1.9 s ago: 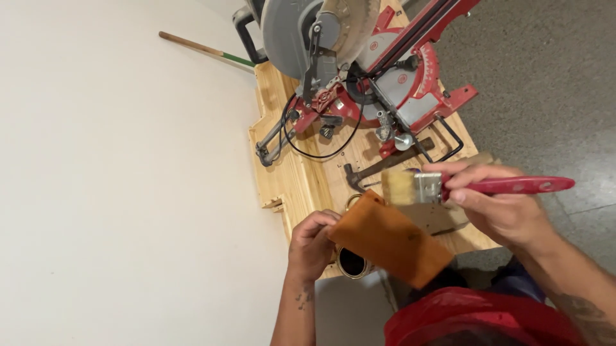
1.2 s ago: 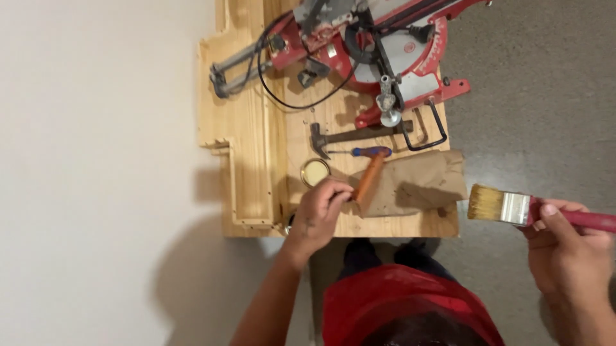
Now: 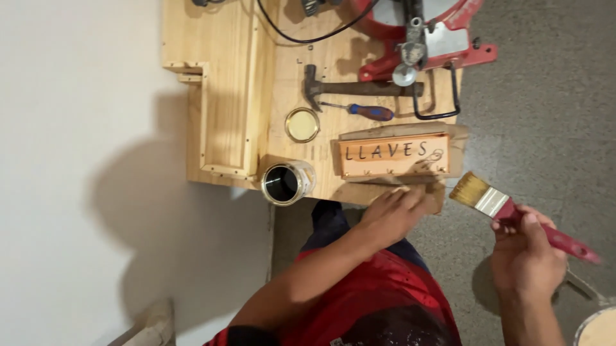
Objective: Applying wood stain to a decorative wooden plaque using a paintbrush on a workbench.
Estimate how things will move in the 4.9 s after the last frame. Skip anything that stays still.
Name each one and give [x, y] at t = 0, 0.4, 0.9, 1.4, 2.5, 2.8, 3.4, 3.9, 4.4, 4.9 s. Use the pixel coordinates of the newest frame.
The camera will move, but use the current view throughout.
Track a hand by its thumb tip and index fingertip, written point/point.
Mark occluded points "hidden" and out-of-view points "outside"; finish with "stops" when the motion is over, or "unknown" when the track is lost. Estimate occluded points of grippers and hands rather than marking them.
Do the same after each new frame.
red-handled paintbrush: [517, 216] [420, 201] [274, 192] [274, 186] [275, 190] [276, 191] [324, 193] [323, 191] [435, 171] [447, 122]
left hand: [407, 217]/[429, 197] [308, 224]/[283, 242] [283, 210]/[266, 190] [268, 203]/[253, 184] [276, 202]/[260, 186] [273, 203]/[257, 186] [276, 208]/[265, 192] [281, 227]/[282, 218] [295, 233]/[276, 241] [411, 209]/[399, 202]
right hand: [526, 216]/[522, 213] [432, 209]/[426, 203] [274, 192]/[274, 189] [272, 187]/[276, 186] [277, 191]/[274, 185] [278, 193]/[274, 187] [339, 195]/[334, 197] [346, 182]/[333, 196] [468, 168]/[452, 174] [443, 119]/[452, 111]

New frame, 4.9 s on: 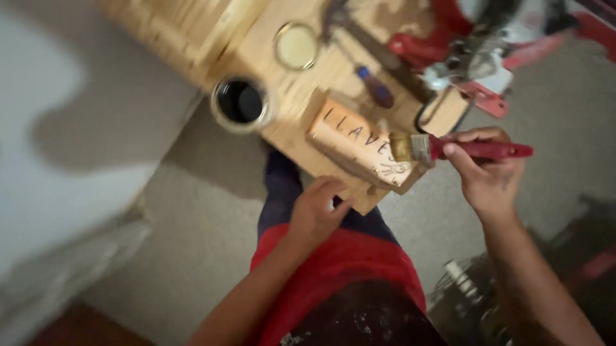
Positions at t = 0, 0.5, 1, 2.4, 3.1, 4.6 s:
red-handled paintbrush: [449, 148] [437, 152] [396, 129] [392, 134] [361, 133] [359, 108]
left hand: [352, 200]/[345, 186] [410, 190]/[358, 161] [405, 179]/[358, 159] stops
right hand: [447, 142]/[461, 141] [427, 151]/[432, 148] [386, 126]/[392, 128] [380, 141]/[380, 135] [357, 133]/[357, 135] [348, 111]/[349, 112]

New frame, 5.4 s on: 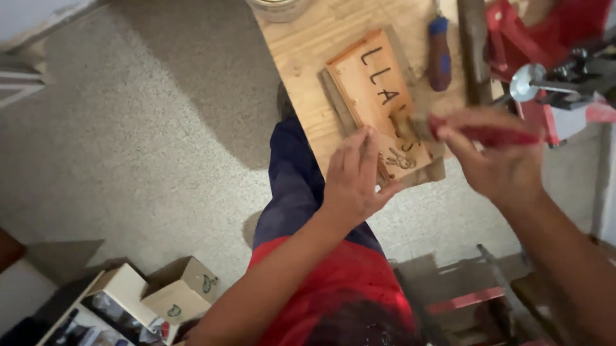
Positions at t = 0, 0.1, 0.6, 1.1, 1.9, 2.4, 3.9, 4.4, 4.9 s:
red-handled paintbrush: [450, 129] [452, 129] [454, 139] [453, 165] [453, 176] [462, 186] [435, 128] [460, 176] [446, 137]
left hand: [405, 184]/[374, 134] [402, 185]/[374, 135] [413, 187]/[378, 135] [402, 186]/[375, 136] [411, 193]/[378, 136] [411, 189]/[378, 137] [413, 187]/[375, 137] [398, 185]/[371, 136] [404, 190]/[357, 141]
right hand: [441, 138]/[445, 133] [434, 128]/[444, 125] [443, 132]/[449, 135] [447, 163]/[445, 160] [445, 177]/[447, 170] [453, 184]/[461, 180] [433, 152]/[416, 126] [455, 182]/[454, 167] [431, 137]/[431, 139]

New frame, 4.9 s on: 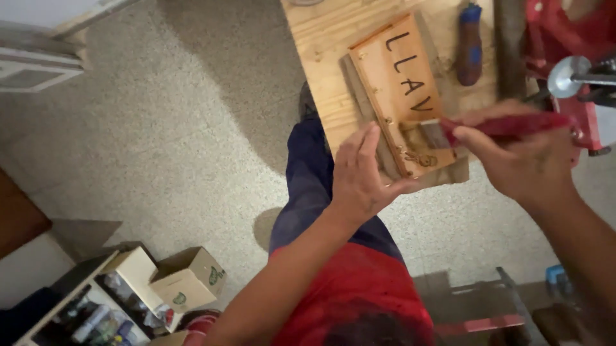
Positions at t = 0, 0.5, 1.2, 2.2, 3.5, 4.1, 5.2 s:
red-handled paintbrush: [472, 131] [454, 147] [452, 158] [467, 188] [478, 179] [491, 200] [392, 227]
wooden LLAVES key-holder plaque: [402, 98] [399, 99] [401, 95] [404, 98] [409, 98] [419, 98] [427, 109]
left hand: [421, 185]/[374, 130] [422, 183]/[382, 122] [421, 180]/[374, 124] [416, 178]/[381, 124] [413, 176]/[386, 122] [405, 164]/[398, 122] [399, 120]/[396, 126]
right hand: [455, 130]/[455, 132] [449, 138]/[458, 139] [447, 152]/[457, 159] [463, 187]/[474, 190] [473, 177]/[485, 179] [491, 201]/[502, 205] [393, 221]/[395, 238]

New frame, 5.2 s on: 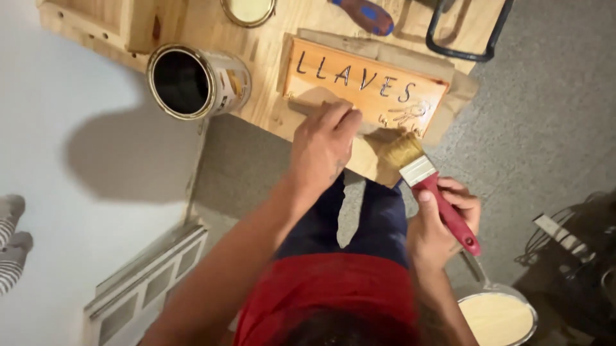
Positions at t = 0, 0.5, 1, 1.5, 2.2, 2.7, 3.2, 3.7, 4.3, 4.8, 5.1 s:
red-handled paintbrush: [431, 192] [419, 195] [422, 190] [452, 190] [489, 179] [478, 125] [447, 184] [416, 83] [430, 89] [448, 110] [461, 113]
left hand: [352, 115]/[356, 120] [354, 117]/[351, 120] [356, 115]/[351, 111] [353, 119]/[350, 126] [353, 114]/[355, 125] [353, 113]/[352, 125] [355, 115]/[353, 123] [353, 116]/[352, 122] [345, 118]/[345, 129] [353, 114]/[353, 119] [352, 115]/[353, 121]
right hand: [425, 188]/[445, 199] [416, 186]/[428, 203] [419, 184]/[431, 199] [441, 182]/[459, 196] [478, 174]/[496, 188] [459, 118]/[485, 120] [437, 182]/[451, 180] [397, 87]/[428, 67] [416, 80]/[426, 77] [450, 93]/[474, 106] [443, 97]/[490, 107]

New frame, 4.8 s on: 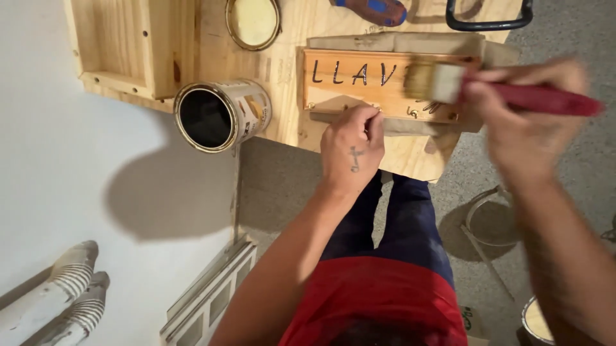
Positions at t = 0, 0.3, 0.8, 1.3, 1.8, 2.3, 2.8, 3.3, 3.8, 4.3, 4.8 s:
red-handled paintbrush: [486, 91] [503, 92] [565, 80] [492, 170] [474, 173] [442, 167] [486, 198] [391, 230] [313, 176] [368, 166] [322, 174]
left hand: [378, 116]/[379, 121] [376, 117]/[378, 123] [372, 115]/[373, 128] [377, 116]/[375, 125] [380, 116]/[377, 124] [381, 117]/[378, 118] [376, 117]/[374, 126] [373, 223]/[381, 214] [330, 167]/[317, 167] [383, 160]/[366, 172] [334, 168]/[329, 171]
right hand: [484, 72]/[518, 82] [477, 78]/[539, 79] [587, 84]/[580, 73] [483, 158]/[506, 167] [475, 163]/[490, 176] [435, 159]/[450, 175] [480, 187]/[496, 205] [377, 233]/[389, 235] [419, 151]/[425, 148] [408, 120]/[413, 124] [406, 121]/[407, 120]

